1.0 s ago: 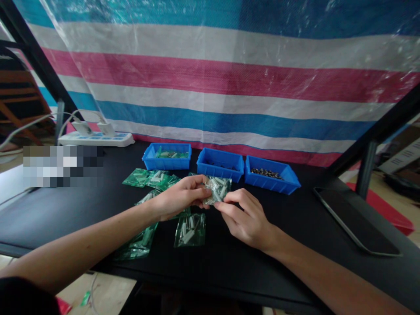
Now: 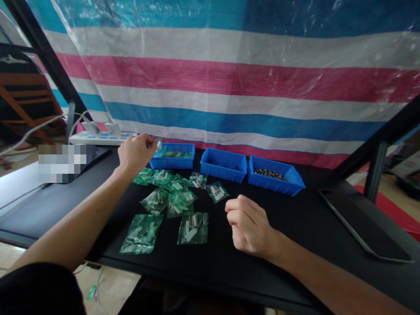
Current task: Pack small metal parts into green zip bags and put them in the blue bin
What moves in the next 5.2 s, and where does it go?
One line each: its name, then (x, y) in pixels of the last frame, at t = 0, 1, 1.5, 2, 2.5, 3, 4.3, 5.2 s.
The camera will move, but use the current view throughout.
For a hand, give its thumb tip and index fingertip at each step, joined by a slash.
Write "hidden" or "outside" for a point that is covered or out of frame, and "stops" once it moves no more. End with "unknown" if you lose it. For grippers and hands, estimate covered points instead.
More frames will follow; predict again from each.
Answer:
green zip bag of metal parts: (194, 227) (204, 224) (216, 206) (217, 199) (218, 202) (216, 205) (227, 216) (232, 231)
left hand: (156, 142)/(151, 143) (197, 169)/(198, 166) (214, 205)/(218, 196) (214, 198)/(215, 195) (215, 201)/(220, 196) (217, 198)/(217, 197) (213, 198)/(226, 199) (211, 221)/(214, 226)
right hand: (235, 215)/(229, 228) (208, 244)/(209, 223) (220, 222)/(213, 200) (226, 192)/(227, 192) (225, 196)/(220, 193) (223, 198)/(220, 200) (223, 203)/(223, 205) (218, 221)/(214, 221)

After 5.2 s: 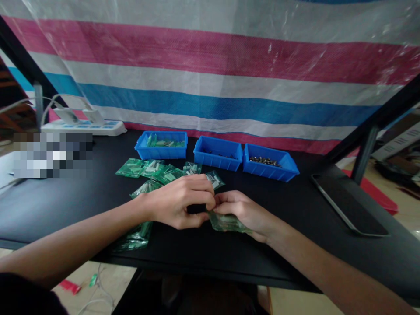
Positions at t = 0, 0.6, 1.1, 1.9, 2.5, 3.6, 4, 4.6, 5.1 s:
green zip bag of metal parts: (228, 220) (229, 220) (229, 220) (229, 218) (229, 222) (221, 217) (220, 217) (218, 209) (215, 184)
left hand: (206, 212)/(209, 216) (207, 211)/(194, 214) (200, 206)/(201, 208) (208, 201)/(207, 209) (209, 202)/(209, 212) (218, 199)/(215, 195) (216, 199)/(212, 200) (214, 189)/(210, 194) (210, 177)/(207, 181)
right hand: (213, 211)/(209, 211) (214, 208)/(213, 210) (214, 207)/(215, 211) (216, 204)/(214, 205) (215, 207)/(214, 208) (218, 199)/(214, 203) (218, 199)/(213, 204) (221, 191)/(220, 195) (236, 190)/(232, 184)

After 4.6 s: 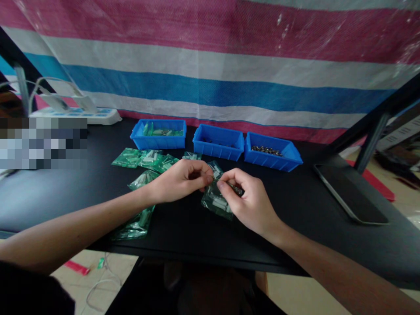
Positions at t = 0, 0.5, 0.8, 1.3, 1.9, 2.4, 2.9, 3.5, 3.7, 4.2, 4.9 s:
green zip bag of metal parts: (219, 199) (215, 173) (216, 170) (222, 171) (223, 175) (219, 179) (217, 178) (217, 177) (213, 170) stops
left hand: (214, 179)/(210, 184) (210, 166)/(207, 171) (210, 163)/(207, 167) (211, 182)/(218, 185) (212, 182)/(216, 186) (211, 181)/(214, 185) (209, 171)/(213, 169) (212, 172)/(214, 162) (207, 166)/(207, 149) (209, 165)/(208, 155) (209, 162)/(204, 161)
right hand: (222, 181)/(221, 185) (238, 179)/(234, 173) (235, 183)/(231, 178) (220, 173)/(216, 187) (218, 177)/(216, 190) (217, 181)/(214, 192) (218, 183)/(217, 191) (218, 186)/(220, 195) (217, 186)/(219, 195) (216, 183)/(218, 189) (218, 185)/(222, 193)

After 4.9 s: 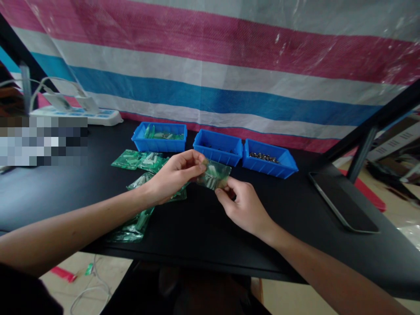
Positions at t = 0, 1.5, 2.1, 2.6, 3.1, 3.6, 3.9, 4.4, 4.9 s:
green zip bag of metal parts: (214, 175) (213, 174) (213, 175) (207, 177) (204, 183) (211, 170) stops
left hand: (209, 167)/(204, 166) (215, 183)/(213, 178) (214, 185)/(211, 181) (212, 182)/(212, 179) (208, 179)/(206, 182) (204, 154)/(212, 159) (209, 168)/(208, 170) stops
right hand: (217, 190)/(220, 198) (215, 190)/(215, 201) (213, 191)/(212, 200) (217, 189)/(210, 190) (216, 183)/(218, 197) (224, 173)/(225, 187) (227, 170)/(227, 175) (225, 177)/(227, 183) (233, 176)/(239, 183)

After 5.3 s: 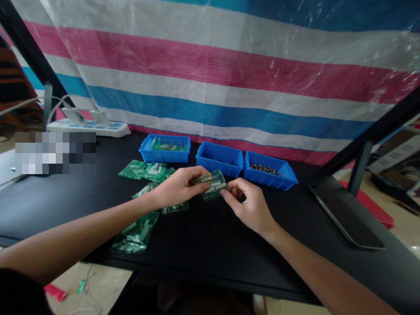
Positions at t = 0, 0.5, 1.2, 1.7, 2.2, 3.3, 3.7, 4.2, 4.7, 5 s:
green zip bag of metal parts: (213, 186) (212, 184) (213, 188) (215, 185) (214, 191) (210, 189) (209, 201) (208, 205) (206, 203) (207, 207)
left hand: (211, 184)/(211, 183) (207, 182)/(210, 181) (200, 181)/(210, 186) (205, 179)/(214, 172) (218, 185)/(213, 188) (209, 166)/(210, 188) (208, 190)/(212, 198) (208, 198)/(215, 203) (209, 198)/(216, 203) (210, 202)/(217, 206)
right hand: (223, 191)/(227, 193) (223, 190)/(224, 197) (223, 189)/(217, 189) (226, 182)/(229, 198) (223, 187)/(227, 200) (223, 203)/(226, 211) (219, 210)/(224, 217) (219, 213)/(224, 220) (221, 210)/(222, 214) (219, 213)/(226, 222)

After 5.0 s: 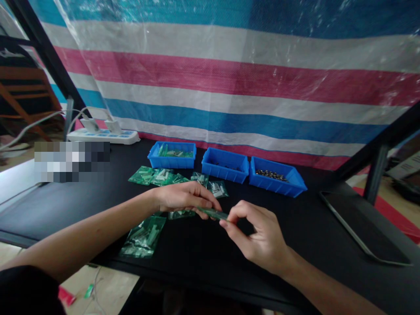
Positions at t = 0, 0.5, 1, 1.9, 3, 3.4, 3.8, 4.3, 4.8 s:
green zip bag of metal parts: (218, 188) (218, 188) (218, 188) (218, 188) (216, 188) (227, 197) (233, 200) (240, 195) (227, 198)
green zip bag of metal parts: (199, 179) (199, 179) (199, 179) (199, 179) (200, 183) (205, 188) stops
left hand: (216, 209)/(223, 213) (215, 203)/(221, 205) (214, 205)/(222, 207) (183, 149)/(184, 150) (199, 197)/(205, 179) (207, 199)/(212, 190) (213, 206)/(221, 195) (228, 210)/(227, 211) (222, 193)/(221, 199)
right hand: (225, 220)/(232, 229) (226, 216)/(224, 212) (223, 217)/(229, 224) (220, 223)/(220, 224) (220, 215)/(215, 198) (223, 210)/(221, 194) (231, 205)/(224, 197) (248, 189)/(247, 183) (232, 201)/(230, 195)

